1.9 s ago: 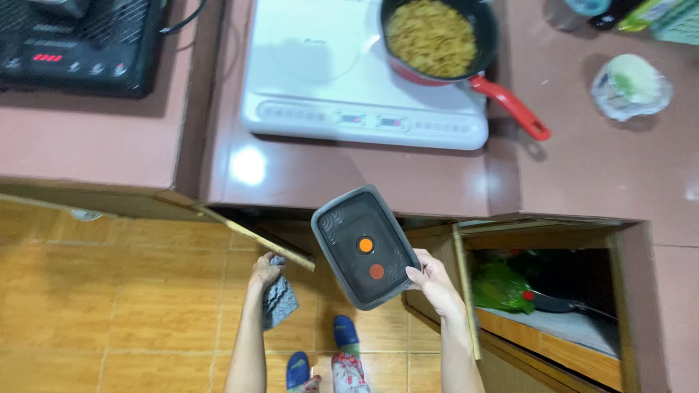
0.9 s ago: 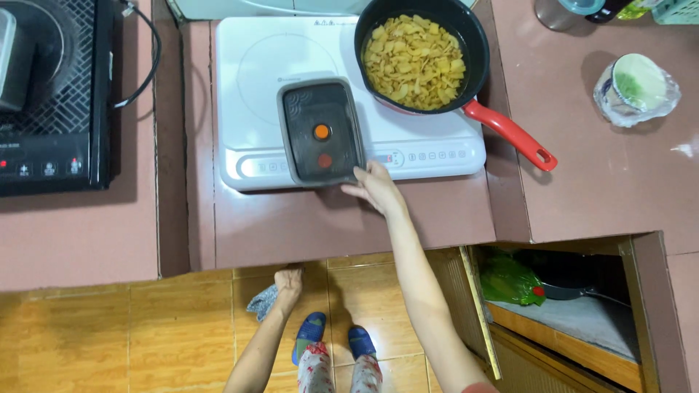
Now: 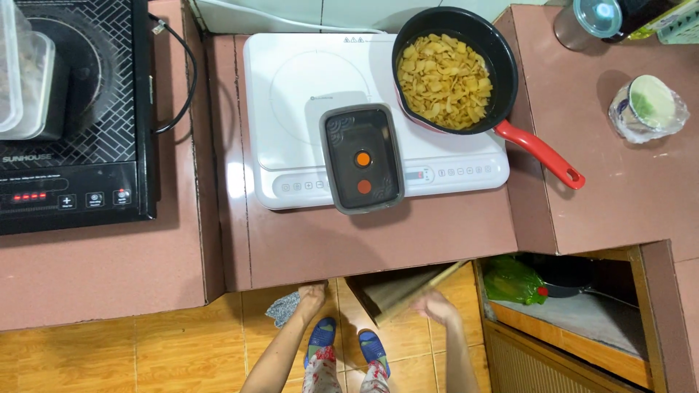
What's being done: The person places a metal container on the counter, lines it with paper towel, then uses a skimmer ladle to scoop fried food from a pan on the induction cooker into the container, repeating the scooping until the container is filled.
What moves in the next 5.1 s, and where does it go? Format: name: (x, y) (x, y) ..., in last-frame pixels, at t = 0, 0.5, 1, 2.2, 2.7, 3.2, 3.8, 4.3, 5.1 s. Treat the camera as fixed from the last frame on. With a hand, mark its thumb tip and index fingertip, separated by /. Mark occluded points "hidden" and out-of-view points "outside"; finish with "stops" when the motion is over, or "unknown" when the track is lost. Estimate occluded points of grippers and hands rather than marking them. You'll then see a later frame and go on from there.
rectangular metal container: (363, 160) (363, 160) (363, 160) (339, 133) (325, 152) (326, 157) (324, 136) stops
orange-rimmed container lid: (363, 158) (363, 158) (363, 158) (339, 126) (323, 146) (325, 148) (338, 189) (306, 226) (280, 234)
grey cloth: (284, 309) (329, 343) (286, 257) (222, 222) stops
left hand: (318, 269)/(322, 267) (336, 290)/(326, 278) (265, 208)/(223, 202) (304, 166)/(297, 161) (291, 154)/(298, 162) (286, 153)/(296, 171) (282, 182)/(302, 204) (258, 215)/(271, 208) (226, 235)/(235, 223)
right hand: (414, 304)/(419, 291) (390, 306)/(394, 290) (415, 254)/(413, 253) (359, 109)/(367, 99) (357, 113)/(359, 105) (352, 113)/(358, 105) (384, 188)/(388, 182) (378, 175)/(363, 172) (334, 119)/(341, 111)

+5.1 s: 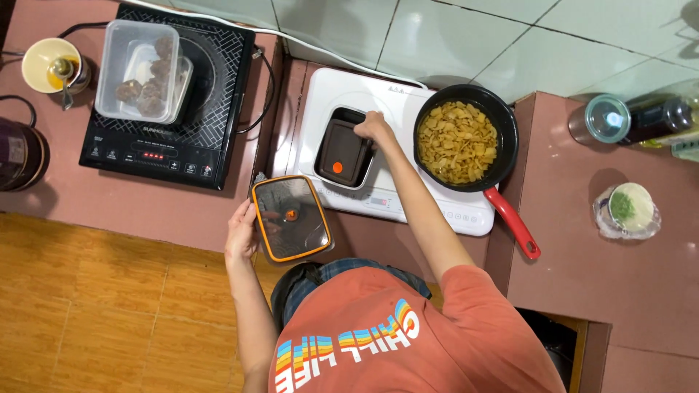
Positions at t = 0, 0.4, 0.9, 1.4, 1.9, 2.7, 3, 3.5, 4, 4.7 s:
rectangular metal container: (346, 147) (346, 147) (346, 147) (346, 147) (346, 147) (346, 147) (346, 147) (346, 147) (346, 147) (355, 168)
orange-rimmed container lid: (292, 217) (294, 201) (293, 185) (291, 189) (310, 173) (257, 137) (276, 141) (291, 151) stops
small grey lidded box with orange valve: (344, 152) (362, 133) (427, 215) (423, 205) (432, 208) (418, 202) (420, 204) (388, 186) (447, 194) (583, 245)
left hand: (254, 203)/(262, 195) (258, 190)/(270, 187) (255, 171)/(270, 171) (250, 171)/(267, 171) (272, 157)/(282, 157) (234, 109)/(235, 115) (266, 120)/(266, 122) (336, 154)/(353, 158) (330, 195)/(335, 193) (327, 183)/(314, 171)
right hand: (361, 134)/(371, 128) (397, 127)/(402, 126) (460, 211)/(464, 216) (457, 206)/(459, 211) (465, 209)/(468, 215) (455, 200)/(457, 204) (455, 204)/(456, 209) (421, 186)/(423, 190) (469, 191)/(470, 190) (585, 267)/(575, 262)

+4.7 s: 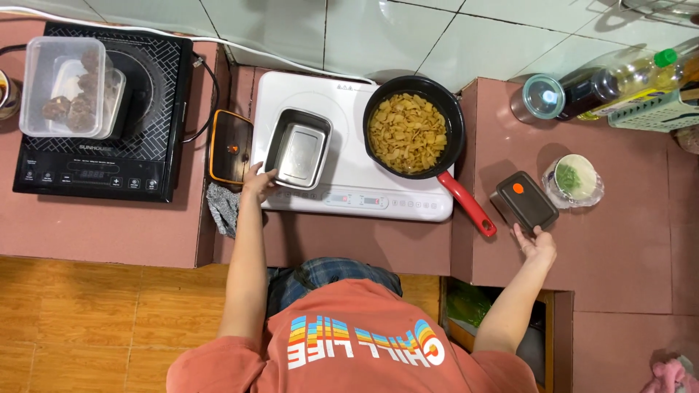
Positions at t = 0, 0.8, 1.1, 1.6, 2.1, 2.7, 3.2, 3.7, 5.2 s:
rectangular metal container: (298, 150) (319, 141) (318, 130) stops
small grey lidded box with orange valve: (525, 202) (513, 186) stops
left hand: (277, 170)/(264, 160) (300, 165)/(297, 158) (295, 166)/(275, 162) (335, 183)/(341, 163) (426, 172)/(433, 133) (390, 169)/(408, 162) (420, 226)/(430, 195) (580, 257)/(586, 219) outside/(683, 257)
right hand: (537, 227)/(528, 225) (483, 224)/(483, 213) (483, 225)/(488, 215) (400, 170)/(383, 165) (433, 149)/(402, 136) (397, 162)/(416, 137) (417, 196)/(413, 177) (572, 225)/(559, 201) outside

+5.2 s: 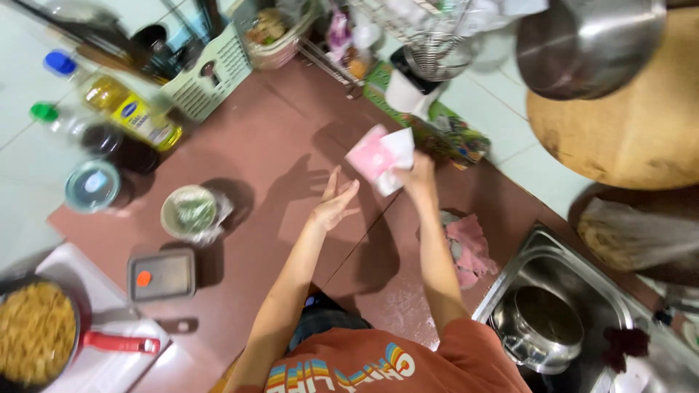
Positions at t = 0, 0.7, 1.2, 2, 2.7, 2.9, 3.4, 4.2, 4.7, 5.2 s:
pink tissue pack: (378, 157) (226, 248) (234, 245) (242, 241) (262, 272) stops
white paper tissues: hidden (288, 160) (284, 265) (296, 245) (279, 272) (263, 293) outside outside outside outside
left hand: (357, 182)/(338, 170) (229, 253)/(222, 244) (231, 247)/(227, 237) (241, 243)/(237, 235) (213, 256)/(213, 238) (228, 281)/(206, 258) outside outside outside outside
right hand: (394, 171)/(395, 159) (294, 169)/(294, 154) (248, 254)/(240, 243) (263, 226)/(261, 226) (283, 243)/(285, 238) (253, 278)/(253, 271) (147, 367)/(105, 358) outside outside outside

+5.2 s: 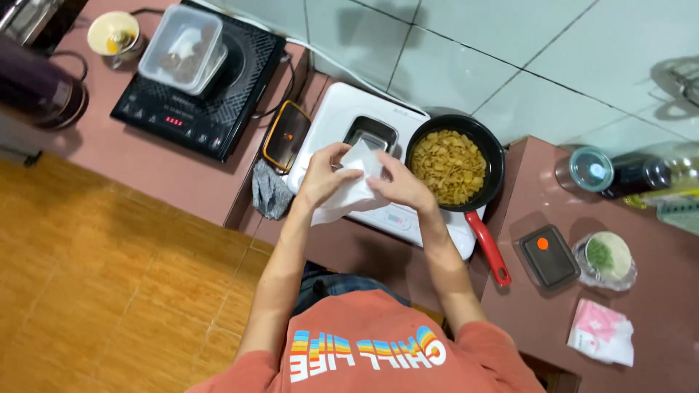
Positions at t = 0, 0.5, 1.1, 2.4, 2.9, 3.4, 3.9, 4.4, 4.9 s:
white paper tissues: (354, 183) (383, 148) (379, 149) (633, 318) (627, 302) (642, 230) (503, 181) (384, 134) (378, 118)
white paper tissue sheet: hidden hidden hidden outside outside (684, 269) (510, 179) (386, 132) (378, 118)
left hand: (360, 174)/(355, 150) (352, 183)/(352, 143) (364, 155)/(369, 143) (573, 291)/(574, 292) (570, 273)/(565, 280) (582, 220)/(580, 240) (461, 186)/(466, 178) (364, 145)/(370, 122) (361, 148)/(371, 140)
right hand: (371, 175)/(366, 143) (406, 154)/(406, 152) (436, 169)/(429, 157) (672, 363)/(681, 372) outside (581, 310)/(578, 303) (484, 215)/(499, 176) (389, 162)/(391, 150) (380, 154)/(382, 149)

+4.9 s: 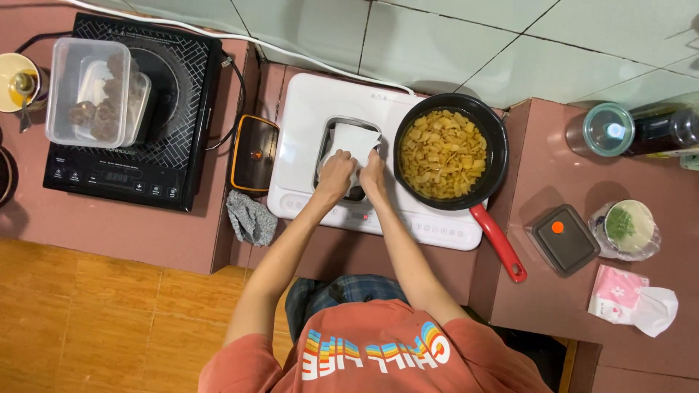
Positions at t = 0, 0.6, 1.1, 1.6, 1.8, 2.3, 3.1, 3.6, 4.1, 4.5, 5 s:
pink tissue pack: (623, 297) (623, 297) (623, 297) (623, 297) (623, 297) (645, 309) (639, 320) stops
white paper tissues: (353, 147) (351, 145) (343, 157) (341, 155) (340, 169) (355, 171) (355, 171) (355, 171) (355, 171) hidden hidden
white paper tissue sheet: (353, 147) (351, 145) (343, 157) (341, 155) (340, 169) (355, 171) (355, 171) (355, 171) (355, 171) hidden hidden
white paper tissue sheet: (654, 310) (654, 310) (654, 310) (646, 327) (624, 297) (659, 309) outside (516, 206) (380, 187) (353, 153) (358, 148)
left hand: (342, 168)/(351, 156) (351, 175)/(351, 152) (344, 175)/(353, 146) (353, 183)/(363, 141) (349, 170)/(350, 146) (624, 311)/(657, 299) (591, 265)/(575, 275) (511, 212)/(508, 198) (364, 185)/(369, 173) (338, 166)/(329, 139) (360, 174)/(356, 149)
right hand: (364, 166)/(366, 158) (340, 165)/(345, 147) (374, 185)/(364, 176) (603, 295)/(617, 292) (609, 300)/(660, 319) (685, 327)/(691, 330) outside (508, 251)/(532, 227) (389, 187)/(391, 174) (360, 164)/(365, 146) (345, 165)/(359, 144)

